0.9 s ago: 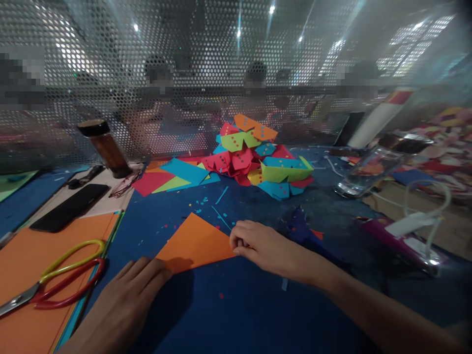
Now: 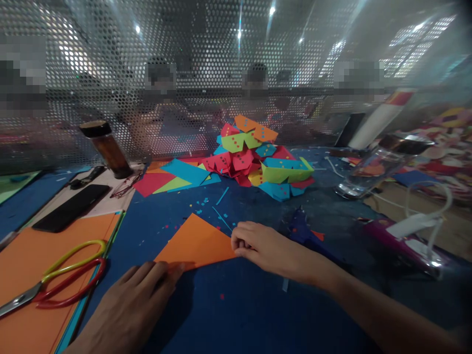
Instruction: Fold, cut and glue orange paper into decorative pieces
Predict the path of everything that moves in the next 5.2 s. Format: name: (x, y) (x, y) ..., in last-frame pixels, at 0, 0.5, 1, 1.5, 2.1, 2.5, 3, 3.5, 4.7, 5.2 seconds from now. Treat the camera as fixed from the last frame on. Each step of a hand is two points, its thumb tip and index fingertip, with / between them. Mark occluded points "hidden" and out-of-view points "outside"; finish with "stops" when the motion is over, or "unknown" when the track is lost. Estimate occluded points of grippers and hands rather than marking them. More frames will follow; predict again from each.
left hand: (153, 291)/(183, 271) (164, 292)/(186, 276) (178, 291)/(193, 267) (184, 296)/(197, 268) (193, 296)/(201, 267) (198, 297)/(203, 267) (197, 300)/(206, 268) (194, 297)/(207, 267) (194, 297)/(208, 267) (193, 299)/(205, 271)
right hand: (238, 248)/(240, 254) (238, 248)/(240, 253) (239, 247)/(240, 253) (238, 249)/(240, 253) (239, 250)/(240, 253) (239, 250)/(240, 254) (239, 250)/(240, 253) (240, 250)/(240, 253) (246, 247)/(241, 254) (211, 260)/(216, 259)

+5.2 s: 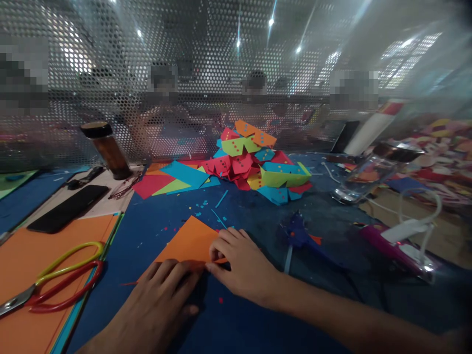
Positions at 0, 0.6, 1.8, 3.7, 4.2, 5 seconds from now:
right hand: (209, 264)/(215, 262) (231, 256)/(229, 258) (228, 265)/(229, 262) (227, 264)/(230, 264) (229, 265)/(232, 264) (225, 263)/(229, 260)

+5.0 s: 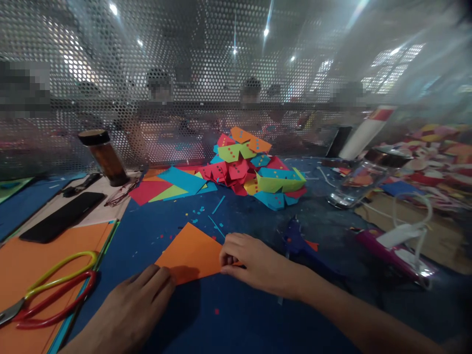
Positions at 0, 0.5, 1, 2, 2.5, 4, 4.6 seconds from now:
left hand: (158, 289)/(175, 295) (168, 281)/(169, 294) (169, 277)/(169, 292) (163, 281)/(180, 282) (166, 294)/(187, 285) (183, 304)/(194, 282) (176, 306)/(189, 277)
right hand: (222, 271)/(226, 268) (219, 270)/(220, 270) (220, 271)/(221, 272) (222, 262)/(225, 264) (224, 261)/(225, 264) (209, 267)/(210, 268) (229, 263)/(232, 263)

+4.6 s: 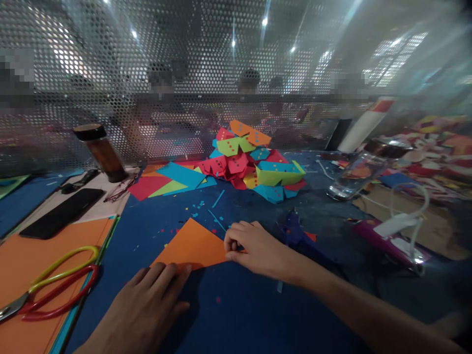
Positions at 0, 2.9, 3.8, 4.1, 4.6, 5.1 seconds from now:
right hand: (229, 255)/(232, 255) (221, 260)/(222, 259) (217, 267)/(220, 260) (217, 264)/(219, 264) (217, 261)/(220, 264) (217, 259)/(221, 258)

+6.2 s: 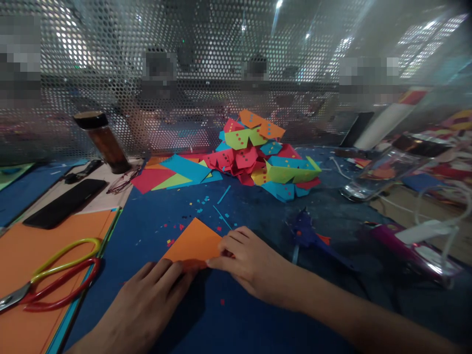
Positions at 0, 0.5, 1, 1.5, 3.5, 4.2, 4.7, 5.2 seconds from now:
orange folded paper triangle: (195, 247) (195, 247) (197, 248) (197, 248) (196, 252) (179, 241) (209, 215) (239, 289)
left hand: (165, 286)/(197, 272) (160, 288)/(195, 273) (163, 289)/(198, 270) (157, 296)/(191, 275) (105, 315)/(146, 279) (189, 268)/(197, 261) (209, 234)/(205, 250) (223, 272)/(200, 284)
right hand: (225, 262)/(207, 264) (218, 259)/(220, 261) (233, 251)/(236, 256) (243, 249)/(242, 256) (235, 249)/(236, 251) (223, 259)/(227, 261) (239, 231)/(239, 233) unknown

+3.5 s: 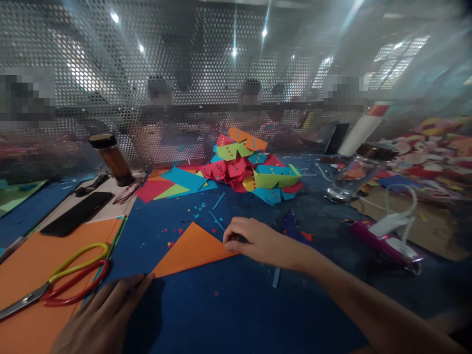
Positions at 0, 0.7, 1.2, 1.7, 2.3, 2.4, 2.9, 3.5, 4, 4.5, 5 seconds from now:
orange folded paper triangle: (193, 251) (178, 237) (203, 215) (228, 275) (202, 248) (201, 251) (199, 267) (199, 264) stops
left hand: (112, 312)/(149, 278) (187, 257)/(194, 255) (202, 229)/(200, 244) (215, 261)/(196, 272) (188, 239)/(186, 249) (187, 240)/(185, 249) (189, 253)/(191, 257) (185, 252)/(197, 258) (191, 287)/(195, 262) (195, 307)/(204, 268) (195, 307)/(204, 271)
right hand: (227, 245)/(228, 247) (215, 252)/(219, 254) (227, 227)/(228, 229) unknown

